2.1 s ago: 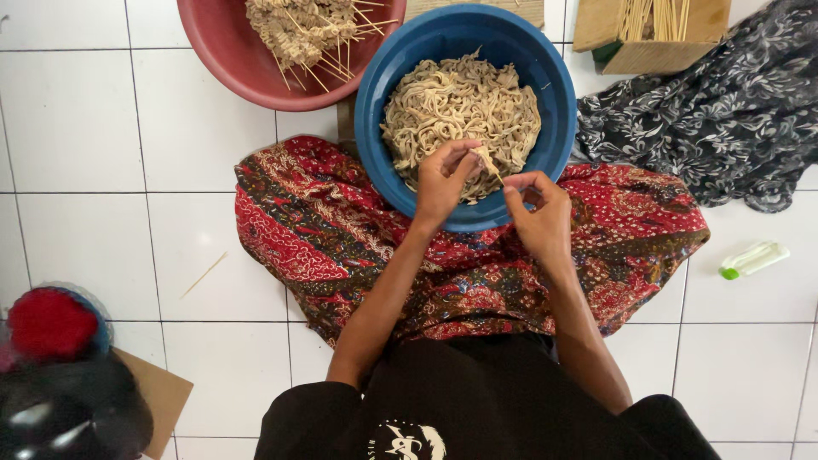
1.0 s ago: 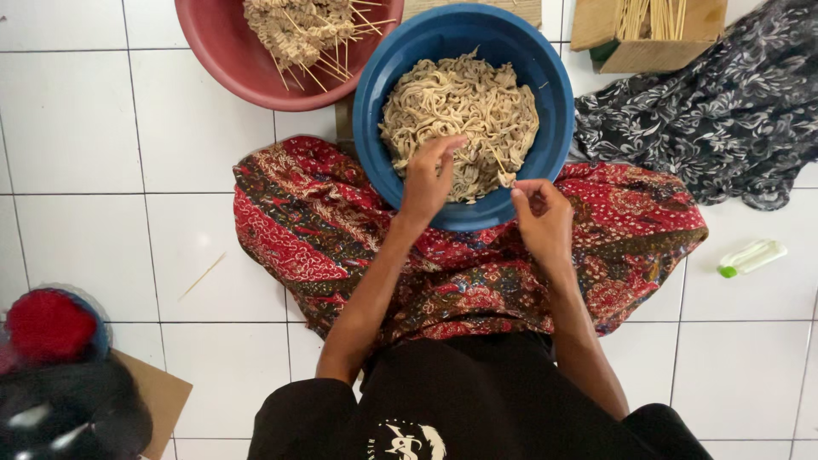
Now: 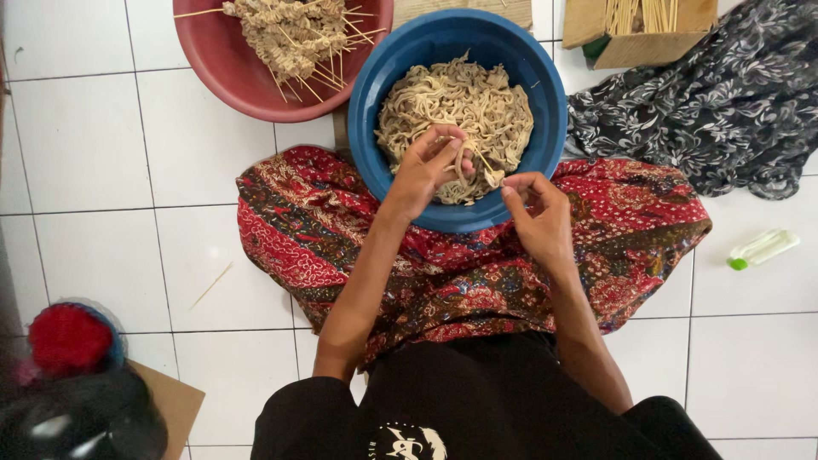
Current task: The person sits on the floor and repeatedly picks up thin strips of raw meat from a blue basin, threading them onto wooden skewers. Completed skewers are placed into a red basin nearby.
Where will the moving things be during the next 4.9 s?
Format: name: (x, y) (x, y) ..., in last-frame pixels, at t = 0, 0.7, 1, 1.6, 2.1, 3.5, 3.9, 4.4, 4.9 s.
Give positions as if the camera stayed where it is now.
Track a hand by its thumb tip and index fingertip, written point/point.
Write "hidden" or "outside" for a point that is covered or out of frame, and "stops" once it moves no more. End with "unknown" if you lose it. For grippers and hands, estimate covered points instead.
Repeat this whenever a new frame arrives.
wooden skewer with meat: (489, 171) (489, 173) (488, 173) (482, 177) (481, 177) (482, 181) (493, 175) (497, 173) (500, 149)
thin pale meat strip: (463, 153) (470, 152) (471, 152) (465, 154) (469, 158) (479, 178) (491, 172) hidden hidden
left hand: (456, 144)/(461, 141) (465, 151)/(474, 139) (466, 150)/(474, 135) (453, 154)/(457, 144) (456, 155)/(462, 148) (469, 180)/(478, 165) (465, 180)/(481, 166) (397, 106)/(410, 86) (450, 113)/(445, 101)
right hand: (508, 192)/(507, 188) (505, 191)/(505, 188) (502, 190)/(503, 187) (499, 195)/(498, 192) (496, 193)/(495, 190) (492, 192)/(493, 192) (501, 188)/(501, 189) (508, 190)/(509, 190) (512, 169)/(513, 169)

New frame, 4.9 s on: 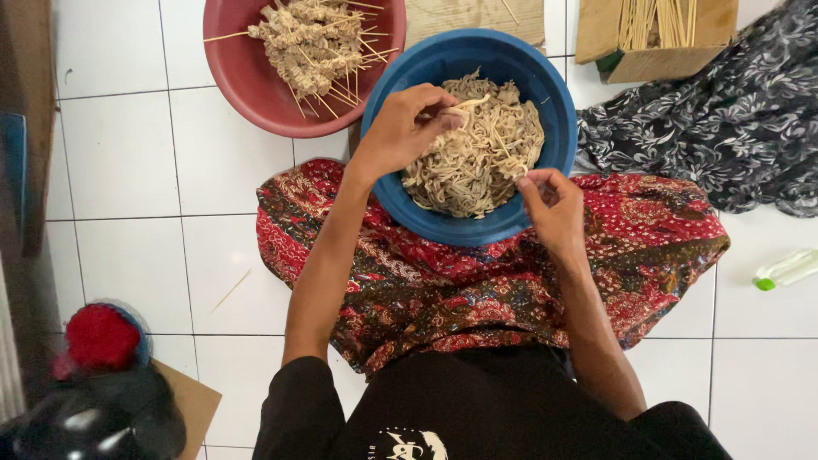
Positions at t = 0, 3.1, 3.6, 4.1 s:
long pale meat strip: (460, 110) hidden (448, 7) (506, 56)
left hand: (458, 124)/(454, 113) (473, 151)/(457, 88) (459, 17)/(472, 46) (449, 63)/(450, 78)

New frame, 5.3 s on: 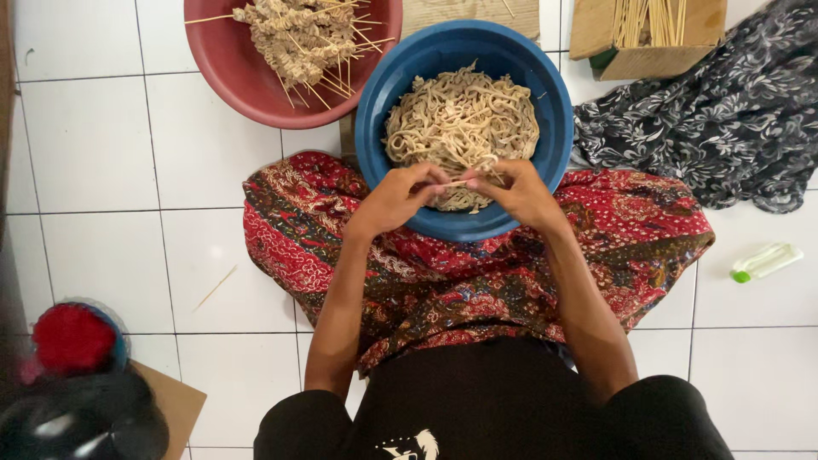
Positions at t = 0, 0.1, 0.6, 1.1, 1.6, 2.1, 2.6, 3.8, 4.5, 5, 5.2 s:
wooden skewer with meat: (491, 166) (507, 167) (516, 179) (490, 180) (497, 171) (513, 155) (531, 157) (527, 176) (502, 203) (510, 204) (511, 205)
long pale meat strip: (454, 184) (462, 188) (463, 194) (455, 190) (469, 181) (477, 179) (464, 167) (476, 169) (481, 176) stops
left hand: (444, 187)/(444, 179) (438, 199)/(440, 196) (432, 193)/(434, 183) (450, 193)/(441, 165) (457, 183)/(461, 166) (481, 191)/(487, 178) (471, 174)/(462, 165) (468, 161)/(471, 148) (476, 172)/(479, 159) (480, 182)/(478, 172) (474, 176)/(477, 164)
right hand: (471, 186)/(466, 181) (490, 184)/(486, 179) (500, 207)/(499, 193) (464, 203)/(462, 188) (478, 187)/(473, 182) (488, 177)/(484, 160) (508, 176)/(501, 168) (535, 203)/(529, 188) (518, 222)/(518, 216) (526, 225)/(526, 222) (527, 226)/(527, 223)

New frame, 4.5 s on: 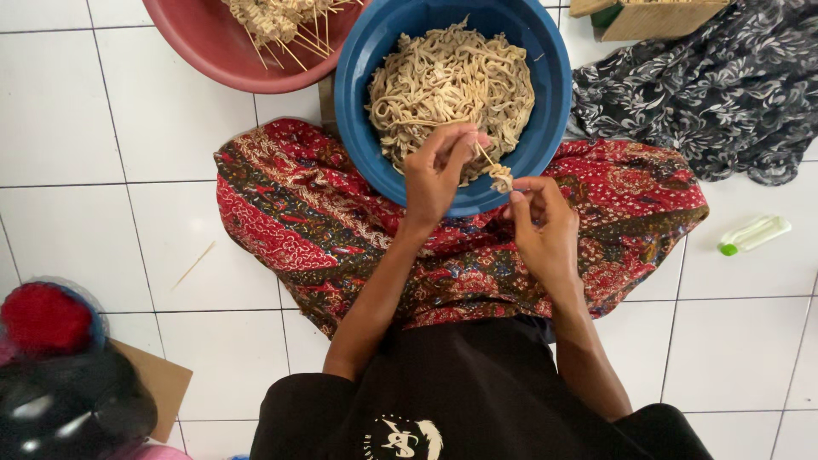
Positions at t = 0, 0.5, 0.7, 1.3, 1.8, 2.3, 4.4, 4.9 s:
wooden skewer with meat: (497, 172) (506, 174) (506, 175) (505, 169) (513, 176) (516, 174) hidden hidden
long pale meat strip: (476, 143) (479, 143) (479, 140) (487, 146) (496, 149) (502, 153) hidden hidden
left hand: (470, 138)/(473, 124) (474, 150)/(472, 138) (467, 143)/(471, 129) (482, 148)/(483, 132) (481, 142)/(489, 134) (487, 152)/(486, 130) unknown
right hand: (514, 194)/(515, 187) (523, 197)/(523, 193) (524, 198)/(524, 194) (522, 191)/(522, 188) (530, 201)/(530, 198) (534, 201)/(534, 199) unknown

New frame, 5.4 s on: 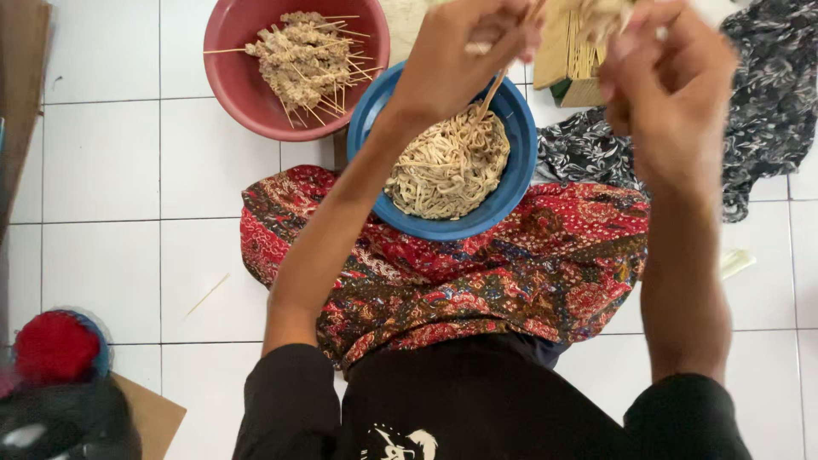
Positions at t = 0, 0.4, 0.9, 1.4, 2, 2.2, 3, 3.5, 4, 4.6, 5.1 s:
wooden skewer with meat: (603, 18) (533, 131) (505, 167) (511, 171) (501, 177) (501, 178) (503, 178) (502, 181) stops
long pale meat strip: hidden (507, 117) (486, 135) (493, 143) (484, 145) (489, 155) (491, 160) (486, 159) (487, 167) (481, 168) (488, 174)
right hand: (618, 51)/(617, 53) (555, 154)/(555, 150) (522, 187)/(520, 184) (525, 192)/(525, 188) (514, 198)/(513, 193) (513, 196)/(513, 192) (518, 198)/(516, 194) (518, 203)/(517, 198) (513, 201)/(512, 197) (511, 212)/(512, 209) (513, 205)/(513, 201)

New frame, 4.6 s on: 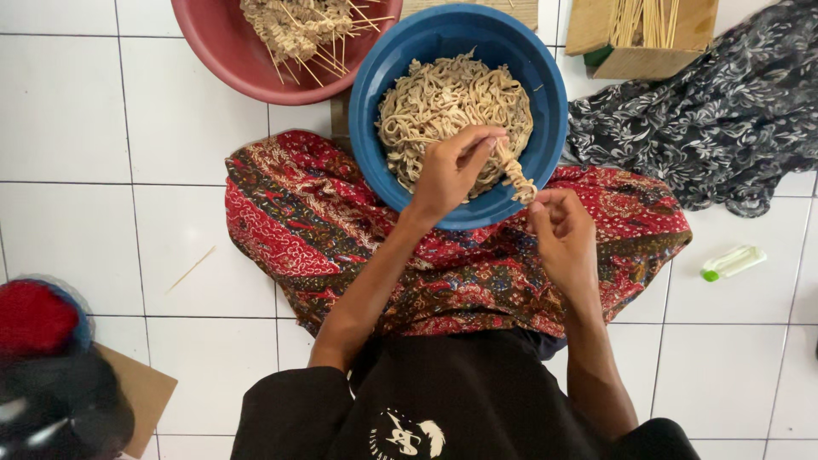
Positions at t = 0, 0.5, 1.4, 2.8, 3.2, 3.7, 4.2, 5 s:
left hand: (490, 144)/(501, 131) (494, 157)/(497, 142) (494, 157)/(498, 148) (485, 145)/(492, 134) (490, 151)/(489, 135) (488, 154)/(497, 142) (482, 154)/(486, 140) (481, 147)/(489, 135)

